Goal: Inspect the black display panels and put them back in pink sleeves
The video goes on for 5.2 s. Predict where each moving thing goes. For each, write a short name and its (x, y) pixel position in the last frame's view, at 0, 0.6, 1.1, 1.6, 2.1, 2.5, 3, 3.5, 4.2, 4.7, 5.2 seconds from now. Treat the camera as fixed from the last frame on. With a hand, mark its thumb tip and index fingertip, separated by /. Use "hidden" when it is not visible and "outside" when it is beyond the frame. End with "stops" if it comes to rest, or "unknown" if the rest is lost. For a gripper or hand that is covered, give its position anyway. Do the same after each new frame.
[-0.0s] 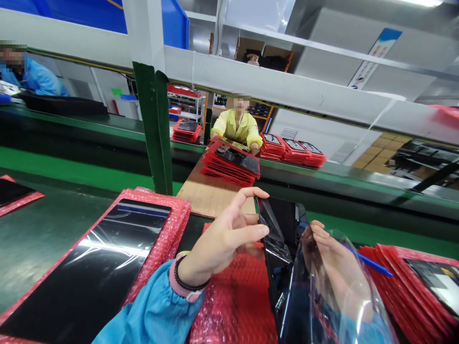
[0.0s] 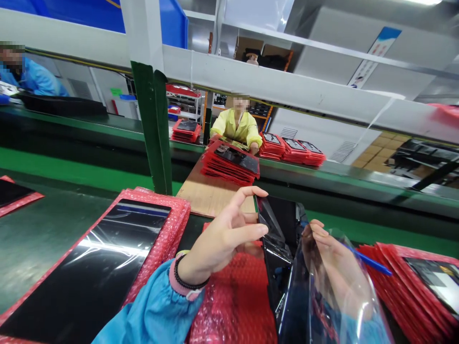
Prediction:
black display panel: (296, 277) (299, 280) (294, 311) (243, 322) (249, 335) (234, 342) (94, 265) (97, 253) stops
pink bubble-wrap sleeve: (234, 296) (234, 296) (234, 296) (234, 296) (237, 324) (230, 325) (100, 270) stops
blue pen: (371, 263) (374, 262) (344, 260) (292, 265) (288, 273) (307, 291) (329, 316) outside outside outside outside
left hand: (271, 229)/(265, 197) (268, 225)/(263, 189) (248, 233)/(246, 194) (202, 277)/(200, 263) (231, 280)/(216, 266) (213, 291)/(201, 272) (86, 234)/(99, 222) (179, 244)/(186, 230) (169, 256)/(171, 262) (159, 258)/(158, 269) (175, 257)/(191, 240)
right hand: (312, 234)/(319, 225) (316, 237)/(327, 229) (304, 241)/(315, 223) (270, 256)/(275, 243) (269, 260)/(274, 245) (282, 270)/(288, 255) (300, 284)/(288, 276) (265, 307)/(280, 326) (270, 302)/(282, 327) (273, 302)/(283, 326) (274, 301)/(283, 326)

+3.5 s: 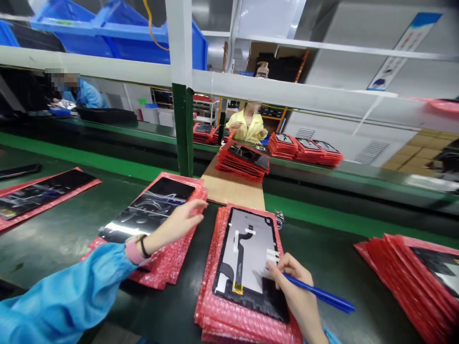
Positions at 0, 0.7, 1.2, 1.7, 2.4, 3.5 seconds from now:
black display panel: (251, 262) (251, 262) (251, 262) (251, 262) (251, 262) (292, 206)
blue pen: (319, 293) (310, 289) (315, 292) (316, 292) (310, 289) (406, 280)
left hand: (203, 212)/(208, 205) (195, 225)/(195, 230) (187, 226)/(186, 234) (198, 226)/(210, 217) (227, 247)/(225, 240) (278, 180)/(272, 167)
right hand: (267, 260)/(279, 277) (272, 259)/(281, 280) (275, 260)/(283, 281) (275, 259)/(282, 280) (271, 267)/(287, 287) (362, 224)/(338, 215)

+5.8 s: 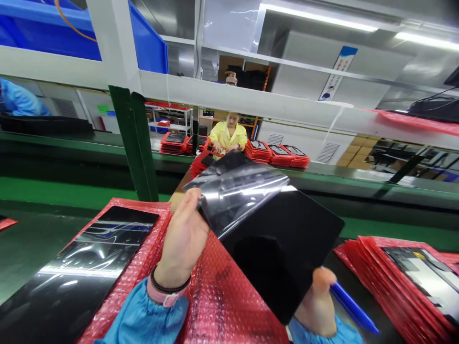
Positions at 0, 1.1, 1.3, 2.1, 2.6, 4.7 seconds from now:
black display panel: (265, 229) (233, 209) (233, 232) (225, 243) (233, 259) (286, 273)
blue pen: (353, 307) (314, 298) (328, 312) (327, 310) (327, 309) (388, 281)
left hand: (196, 191)/(199, 191) (161, 189)/(165, 189) (160, 192)/(163, 196) (167, 192)/(166, 201) (183, 198)/(196, 209) (252, 293)/(202, 218)
right hand: (309, 257)/(280, 229) (270, 273)/(279, 234) (279, 280)/(273, 259) unknown

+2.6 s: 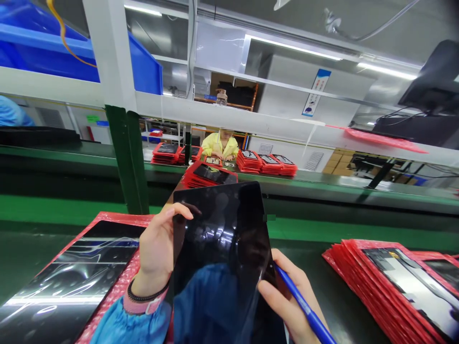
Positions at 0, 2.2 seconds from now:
black display panel: (224, 268) (273, 280)
blue pen: (305, 306) (356, 277)
left hand: (176, 209)/(188, 219) (238, 296)/(194, 228)
right hand: (260, 278)/(253, 263) (307, 261)/(330, 278)

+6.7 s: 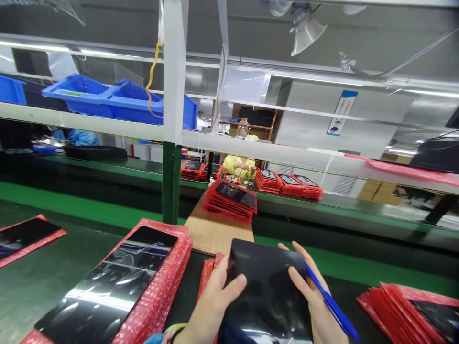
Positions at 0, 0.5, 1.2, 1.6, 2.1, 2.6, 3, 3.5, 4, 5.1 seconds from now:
black display panel: (267, 298) (246, 332) outside outside (201, 343) (104, 300) (116, 284) stops
black display panel: hidden hidden hidden hidden outside outside outside outside outside (240, 312)
pink bubble-wrap sleeve: (221, 263) (221, 263) outside outside outside (109, 311) (119, 292) stops
blue pen: (331, 303) (286, 300) outside outside (283, 274) (281, 273) (329, 321) outside outside outside
left hand: (241, 267)/(245, 247) (229, 274)/(230, 268) (210, 330)/(203, 317) (212, 325)/(208, 306) (194, 291)/(193, 268) (124, 254)/(129, 249) (126, 248)/(122, 243) (186, 296)/(188, 278) (202, 321)/(204, 304) (235, 277)/(233, 258)
right hand: (291, 265)/(295, 244) (275, 288)/(273, 272) (255, 330)/(257, 297) (263, 328)/(263, 303) (275, 257)/(274, 254) (273, 258)/(272, 256) (291, 281)/(284, 286) outside outside (317, 309)/(302, 297)

